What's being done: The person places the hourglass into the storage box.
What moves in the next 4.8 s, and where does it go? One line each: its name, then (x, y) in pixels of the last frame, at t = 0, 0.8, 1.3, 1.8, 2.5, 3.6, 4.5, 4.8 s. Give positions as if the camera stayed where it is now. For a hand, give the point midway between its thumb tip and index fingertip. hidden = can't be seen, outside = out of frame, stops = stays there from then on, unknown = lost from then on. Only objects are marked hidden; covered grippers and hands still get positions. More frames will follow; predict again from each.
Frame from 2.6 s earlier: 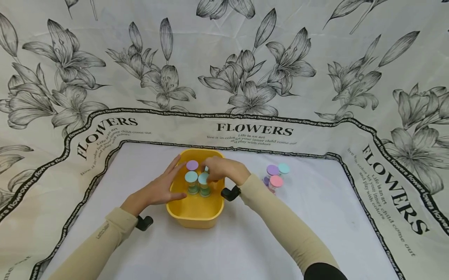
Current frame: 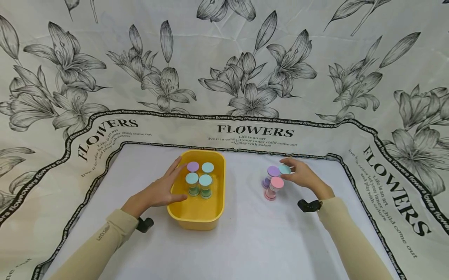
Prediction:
teal hourglass: (283, 172) (288, 168) (284, 159) (275, 152) (233, 157) (196, 184) (192, 197) (192, 198)
right hand: (286, 169) (293, 165) (291, 154) (282, 146) (239, 153) (201, 181) (197, 194) (198, 195)

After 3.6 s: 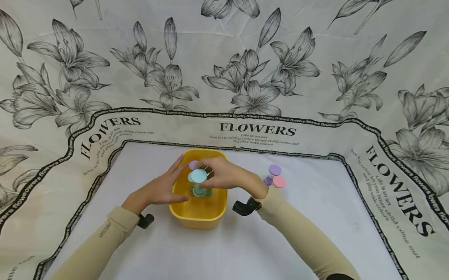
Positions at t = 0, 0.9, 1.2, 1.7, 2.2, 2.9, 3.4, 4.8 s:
teal hourglass: (199, 182) (194, 195) (195, 196) (190, 195) stops
right hand: (204, 179) (200, 192) (200, 193) (197, 194) (198, 194) (198, 183) (222, 161) (286, 175)

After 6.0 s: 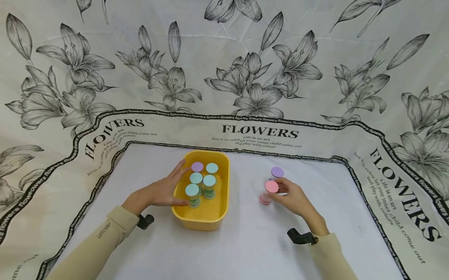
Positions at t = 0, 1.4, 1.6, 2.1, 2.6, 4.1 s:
pink hourglass: (269, 192) (230, 160) (223, 161) (211, 172) (209, 184) (205, 198)
right hand: (275, 187) (236, 156) (228, 158) (219, 170) (215, 180) (212, 196)

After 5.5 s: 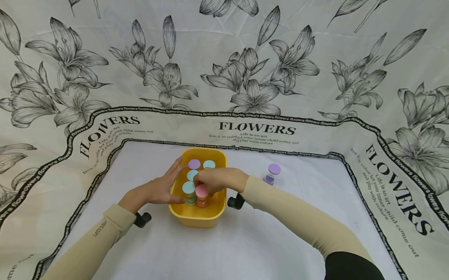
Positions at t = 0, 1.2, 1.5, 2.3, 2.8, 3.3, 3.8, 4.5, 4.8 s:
purple hourglass: (272, 173) (272, 173) (272, 173) (272, 173) (272, 176) (272, 178) (259, 182) (252, 177) (247, 173)
right hand: (209, 194) (230, 162) (250, 155) (281, 160) (280, 165) (276, 169) (265, 170) (256, 165) (253, 164)

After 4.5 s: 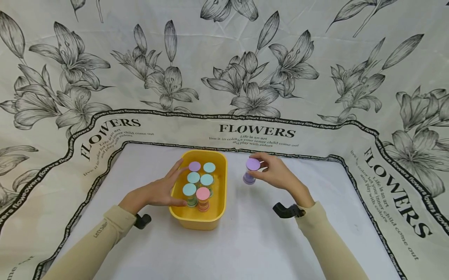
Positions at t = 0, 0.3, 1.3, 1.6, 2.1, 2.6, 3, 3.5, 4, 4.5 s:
purple hourglass: (251, 171) (248, 169) (227, 170) (218, 175) (206, 184) (200, 188) (199, 191) (198, 193) (195, 198) (193, 201)
right hand: (256, 166) (253, 165) (230, 167) (221, 172) (209, 183) (204, 186) (202, 189) (200, 192) (199, 197) (198, 202)

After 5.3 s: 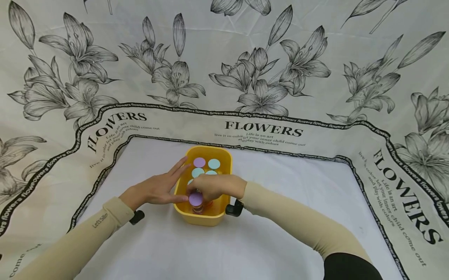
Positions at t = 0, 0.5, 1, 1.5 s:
right hand: (202, 202) (209, 197) (208, 197) (211, 187)

